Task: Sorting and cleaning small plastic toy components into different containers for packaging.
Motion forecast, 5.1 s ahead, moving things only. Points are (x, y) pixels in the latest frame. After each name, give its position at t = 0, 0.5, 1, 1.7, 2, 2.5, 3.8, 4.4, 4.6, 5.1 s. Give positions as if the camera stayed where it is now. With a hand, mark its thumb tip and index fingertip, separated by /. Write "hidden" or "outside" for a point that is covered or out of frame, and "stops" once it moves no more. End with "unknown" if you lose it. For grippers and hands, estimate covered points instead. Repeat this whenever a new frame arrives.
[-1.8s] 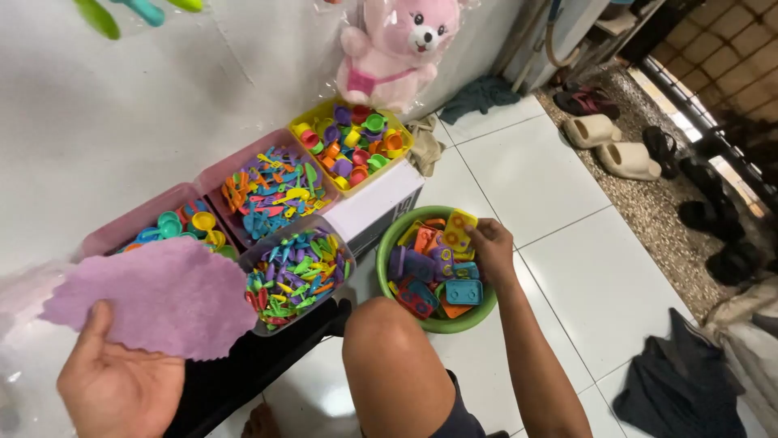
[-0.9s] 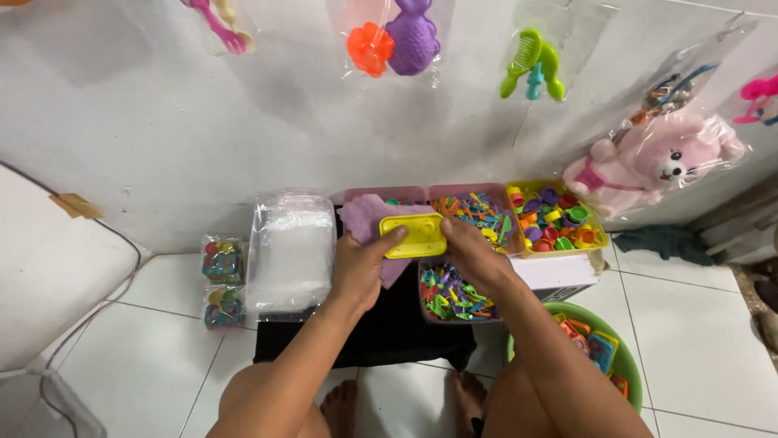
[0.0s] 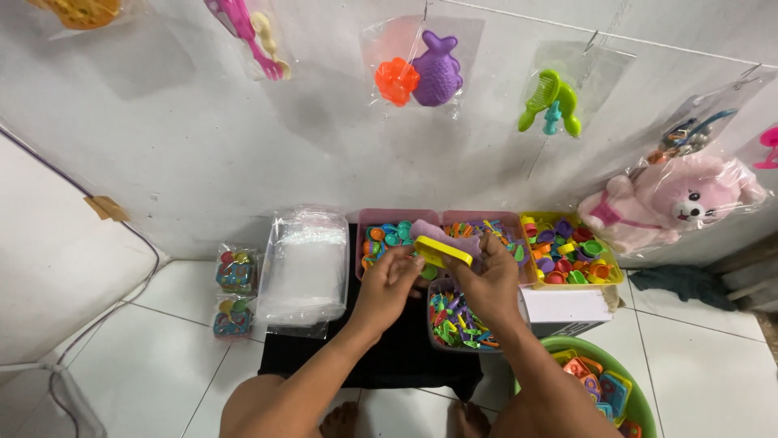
purple cleaning cloth: (447, 237) (431, 232) (434, 257) (446, 248) (446, 250) (446, 252) (446, 272) (447, 274) (445, 278) (445, 269)
yellow toy stove: (442, 252) (413, 238) (412, 246) (425, 250) (426, 246) (419, 251) (428, 272) (422, 270) (425, 271) (426, 279)
left hand: (425, 259)/(419, 249) (416, 248)/(413, 218) (407, 239)/(413, 217) (418, 246)/(426, 225) (426, 254)/(428, 224) (431, 257)/(421, 227) (435, 286)/(430, 242) (414, 258)/(434, 252) (417, 255)/(438, 255) (425, 256)/(441, 266)
right hand: (443, 254)/(459, 256) (409, 302)/(418, 253) (441, 278)/(430, 280) (433, 266)/(433, 259) (439, 270)/(437, 255) (435, 268)/(437, 253) (440, 271)/(445, 251) (437, 262)/(439, 260) (443, 264)/(444, 266) (445, 265)/(438, 280)

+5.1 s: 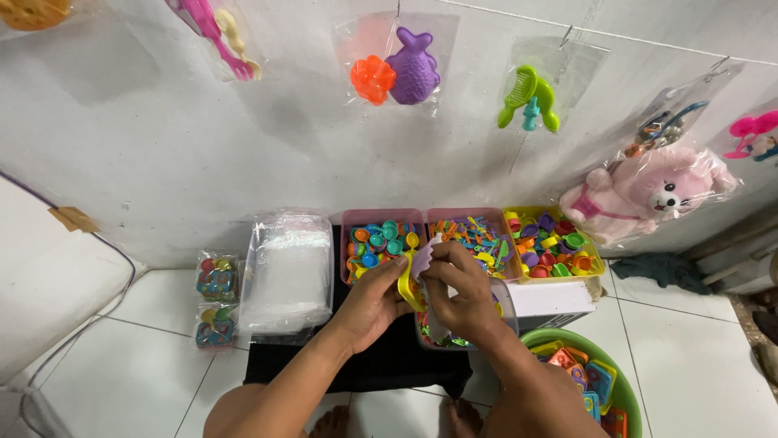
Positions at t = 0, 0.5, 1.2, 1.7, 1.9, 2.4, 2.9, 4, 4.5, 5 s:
purple cleaning cloth: (427, 268) (414, 266) (409, 274) (414, 273) (411, 284) (410, 291) (404, 290) (400, 261) (405, 263) (404, 275)
yellow toy stove: (408, 279) (396, 271) (387, 266) (387, 269) (388, 275) (392, 291) (388, 282) (374, 274) (380, 274) (387, 287)
left hand: (406, 255)/(423, 265) (386, 245)/(409, 254) (368, 242)/(396, 239) (363, 250)/(394, 238) (372, 258)/(390, 252) (411, 270)/(406, 281) (391, 265)/(392, 272) (353, 253)/(380, 238) (365, 250)/(397, 234) (384, 260)/(409, 247)
right hand: (427, 264)/(419, 280) (421, 278)/(410, 294) (413, 279)/(400, 292) (426, 267)/(407, 266) (416, 269)/(403, 260) (405, 275)/(402, 263) (405, 271)/(404, 266) (397, 278)/(385, 265) (398, 277)/(386, 266) (402, 278)/(391, 274)

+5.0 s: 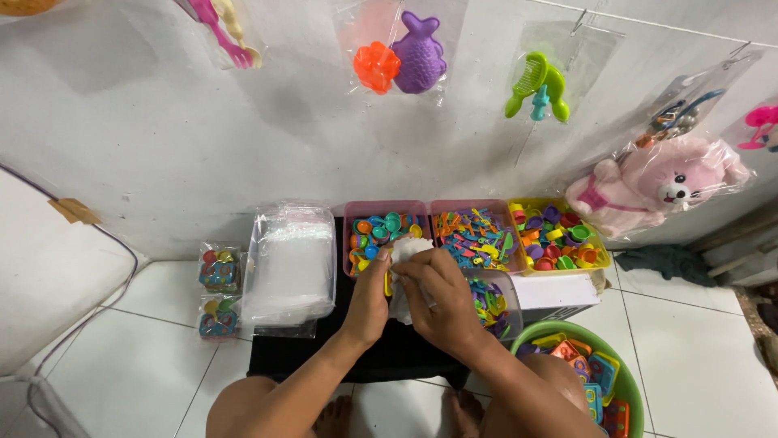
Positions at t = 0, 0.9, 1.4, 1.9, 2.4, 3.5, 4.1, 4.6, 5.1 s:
purple cleaning cloth: (405, 268) (398, 266) (399, 282) (410, 301) (413, 292) (410, 295) (412, 303) (411, 303) (414, 315)
yellow toy stove: (388, 280) (376, 263) (373, 263) (387, 272) (391, 274) (394, 263) (394, 271) (393, 253) (401, 254)
left hand: (384, 252)/(410, 238) (342, 241)/(383, 231) (336, 243)/(378, 227) (373, 251)/(400, 233) (382, 271)/(405, 255) (389, 253)/(410, 240) (389, 250)/(407, 264) (375, 245)/(389, 231) (388, 253)/(397, 240)
right hand: (403, 271)/(391, 267) (393, 277)/(387, 276) (400, 272)/(396, 272) (418, 256)/(418, 250) (422, 255)/(417, 253) (421, 257)/(423, 253) (423, 253)/(423, 248) (413, 262)/(415, 258) (406, 262)/(405, 256)

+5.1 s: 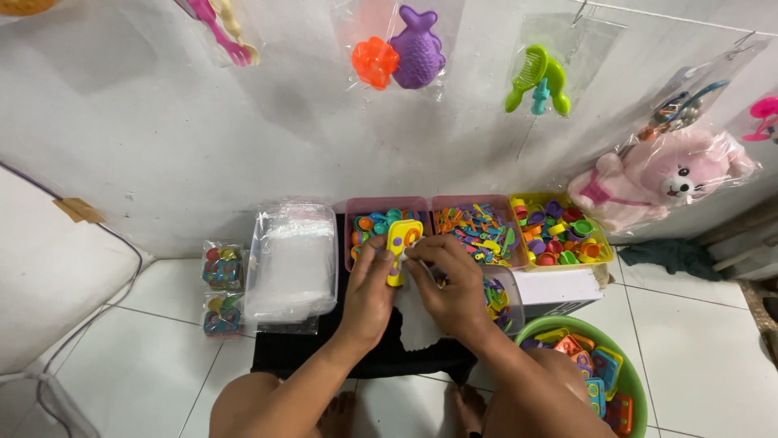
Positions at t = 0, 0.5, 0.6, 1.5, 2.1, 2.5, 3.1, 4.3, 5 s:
purple cleaning cloth: (416, 310) (420, 311) (421, 311) (422, 296) (418, 288) (400, 310) (459, 267) (429, 291) (393, 271)
yellow toy stove: (402, 249) (399, 251) (396, 250) (404, 266) (403, 265) (381, 246) (392, 279) hidden (388, 328)
left hand: (390, 248)/(399, 236) (386, 251)/(397, 248) (382, 249)/(392, 246) (396, 259)/(409, 245) (390, 258)/(404, 243) (366, 238)/(386, 224) (382, 262)/(386, 261) (438, 275)/(427, 266) (409, 257)/(382, 271)
right hand: (408, 257)/(406, 252) (404, 270)/(406, 264) (400, 280)/(403, 272) (432, 247)/(433, 242) (429, 247)/(428, 242) (395, 274)/(396, 272) (499, 225)/(499, 223) (443, 252)/(435, 256) (393, 280)/(397, 271)

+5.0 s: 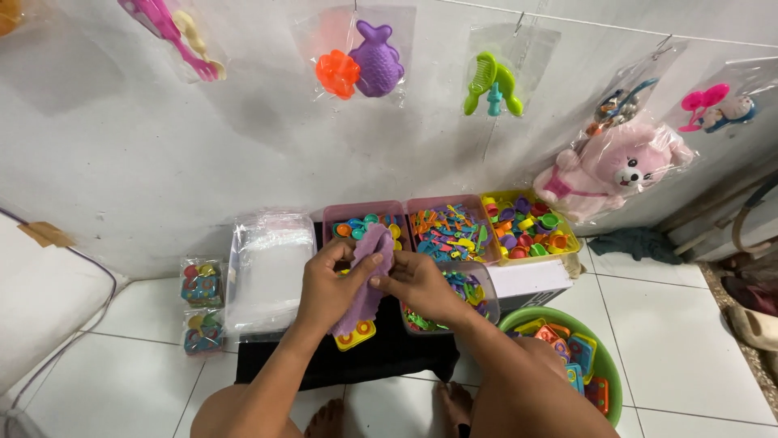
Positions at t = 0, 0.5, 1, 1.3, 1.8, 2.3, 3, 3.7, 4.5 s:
purple cleaning cloth: (367, 274) (383, 281) (366, 247) (365, 260) (388, 266) (376, 271) (373, 270) (373, 237) (353, 257)
small orange toy cup: hidden hidden hidden hidden hidden hidden hidden (456, 200) (378, 253)
left hand: (382, 260)/(357, 274) (292, 223)/(334, 240) (323, 245)/(338, 236) (329, 253)/(350, 241) (353, 266)/(377, 253) (329, 256)/(354, 247) (344, 259)/(362, 250) (354, 221)/(362, 221) (379, 244)/(361, 247)
right hand: (368, 283)/(372, 274) (422, 261)/(426, 272) (470, 200)/(464, 200) (526, 226)/(527, 227) (506, 243)/(517, 248) (521, 235)/(524, 235) (530, 241)/(528, 244) (468, 208)/(473, 208) (379, 263)/(387, 243)

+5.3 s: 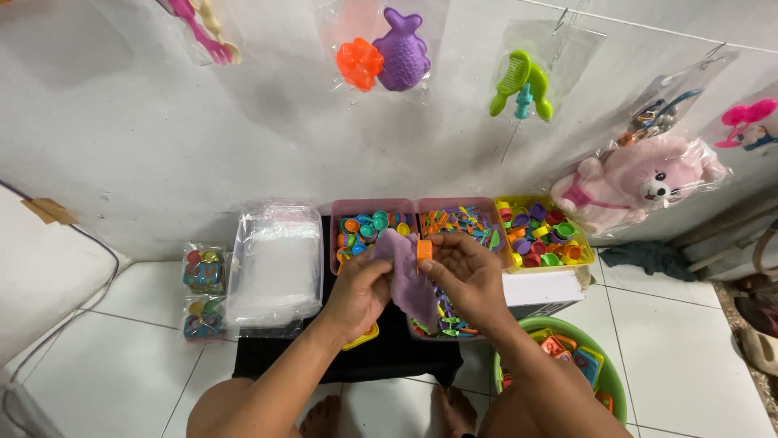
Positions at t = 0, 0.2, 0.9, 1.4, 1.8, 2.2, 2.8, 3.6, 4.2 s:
purple cleaning cloth: (405, 275) (403, 275) (396, 275) (390, 277) (385, 264) (382, 266) (390, 277) (393, 263) (393, 281)
small orange toy cup: (424, 251) (423, 255) (421, 269) (412, 278) (408, 264) (407, 266) (406, 274) (420, 267) (400, 285)
left hand: (397, 260)/(401, 248) (403, 265)/(407, 250) (398, 285)/(386, 277) (392, 273)/(387, 288) (390, 270)/(393, 252) (384, 272)/(388, 270) (391, 265)/(397, 259) (388, 261)/(388, 239) (392, 256)/(401, 259)
right hand: (414, 263)/(423, 241) (416, 271)/(426, 242) (409, 279)/(415, 257) (409, 283)/(406, 263) (410, 274)/(412, 252) (402, 279)/(413, 253) (399, 289)/(407, 257) (414, 276)/(418, 253) (393, 292)/(402, 279)

